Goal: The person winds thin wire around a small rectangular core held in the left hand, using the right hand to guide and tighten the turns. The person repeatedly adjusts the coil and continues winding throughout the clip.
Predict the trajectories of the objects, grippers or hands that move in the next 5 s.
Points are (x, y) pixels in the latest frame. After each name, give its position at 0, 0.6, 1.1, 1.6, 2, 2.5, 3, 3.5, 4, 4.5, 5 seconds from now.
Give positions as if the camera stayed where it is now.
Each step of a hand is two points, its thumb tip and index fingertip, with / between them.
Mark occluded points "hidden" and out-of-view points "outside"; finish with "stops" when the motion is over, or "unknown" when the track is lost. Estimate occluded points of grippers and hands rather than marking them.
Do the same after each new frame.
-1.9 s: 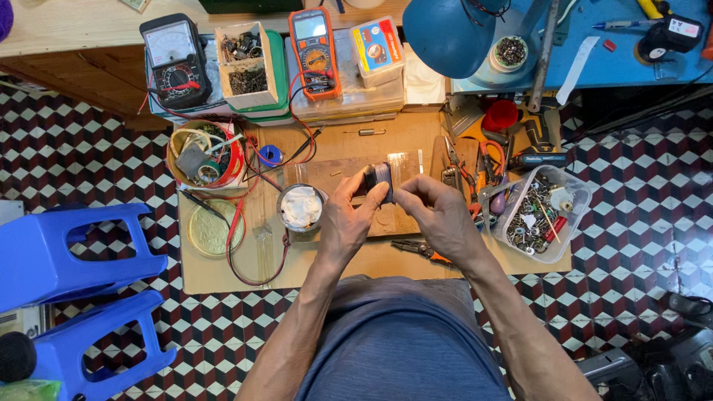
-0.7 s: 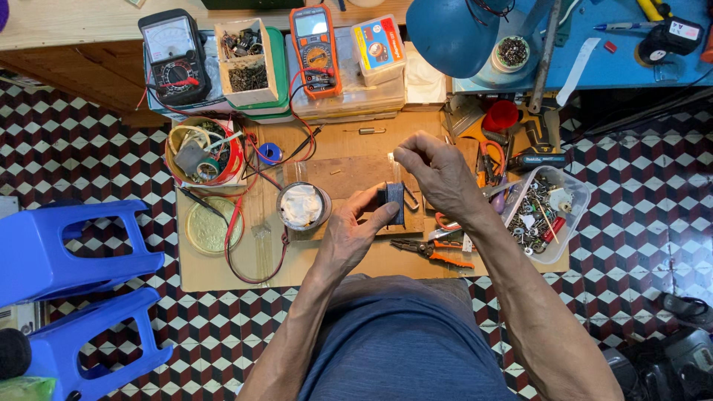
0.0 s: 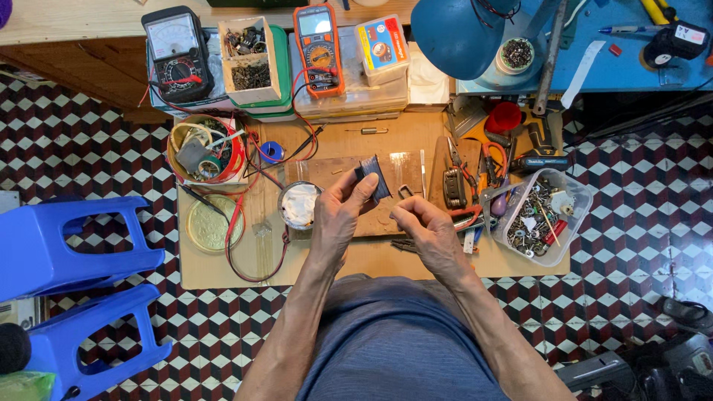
small black rectangular bobbin wound with thin wire: (373, 179) (373, 181) (382, 194) (386, 199) (388, 200) (378, 182) (375, 180) (375, 179) (375, 182) (372, 175) (381, 151)
left hand: (371, 178)/(376, 169) (370, 180)/(375, 167) (386, 199)/(380, 178) (387, 204)/(388, 183) (390, 205)/(391, 185) (375, 184)/(382, 171) (372, 177)/(376, 169) (371, 177)/(375, 170) (370, 180)/(376, 181) (360, 165)/(366, 168) (370, 137)/(378, 144)
right hand: (398, 213)/(396, 220) (400, 214)/(400, 219) (403, 185)/(404, 197) (397, 164)/(401, 171) (397, 163)/(401, 172) (401, 193)/(399, 203) (400, 205)/(399, 212) (398, 206)/(397, 212) (399, 203)/(398, 210) (400, 181)/(399, 190) (409, 149)/(406, 158)

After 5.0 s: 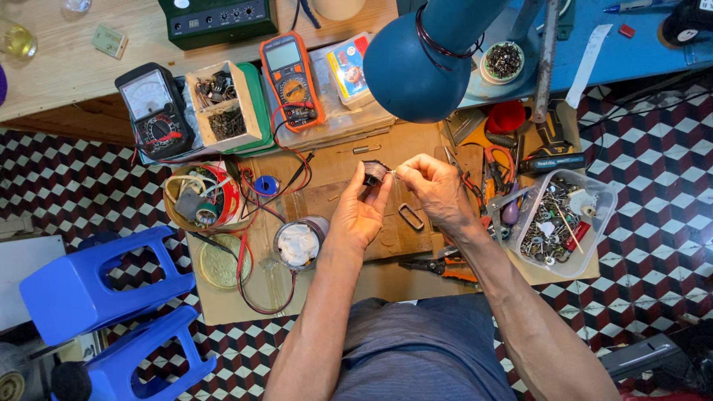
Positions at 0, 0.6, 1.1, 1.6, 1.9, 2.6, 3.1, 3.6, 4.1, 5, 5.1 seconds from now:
small black rectangular bobbin wound with thin wire: (374, 173) (378, 173) (382, 176) (385, 209) (381, 223) (386, 231) (390, 234) (390, 234) stops
left hand: (361, 161)/(371, 164) (365, 163)/(375, 164) (378, 177)/(375, 170) (391, 218)/(380, 193) (385, 230)/(379, 205) (390, 240)/(382, 209) (392, 244)/(390, 213) (392, 246)/(392, 215) (392, 245)/(392, 215) (395, 248)/(397, 218) (395, 248)/(397, 219)
right hand: (402, 170)/(400, 179) (401, 170)/(400, 177) (411, 186)/(410, 194) (403, 206)/(408, 213) (396, 204)/(402, 207) (394, 204)/(403, 204) (399, 194)/(403, 202) (403, 197)/(407, 210) (404, 184)/(410, 192) stops

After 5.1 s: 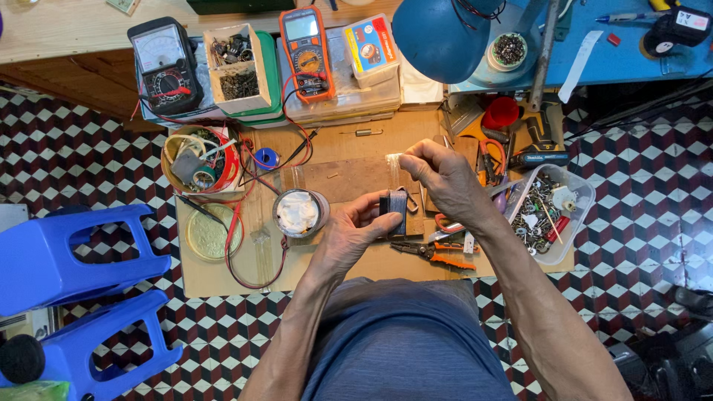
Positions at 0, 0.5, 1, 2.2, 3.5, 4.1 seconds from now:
small black rectangular bobbin wound with thin wire: (394, 209) (397, 209) (396, 209) (383, 188) (390, 203) (363, 191)
left hand: (394, 218)/(396, 194) (398, 220)/(398, 194) (395, 219)/(397, 194) (371, 182)/(377, 183) (379, 210)/(389, 194) (345, 194)/(370, 186)
right hand: (405, 160)/(408, 169) (410, 162)/(414, 167) (406, 162)/(407, 173) (407, 197)/(404, 203) (432, 201)/(420, 205) (401, 189)/(397, 195)

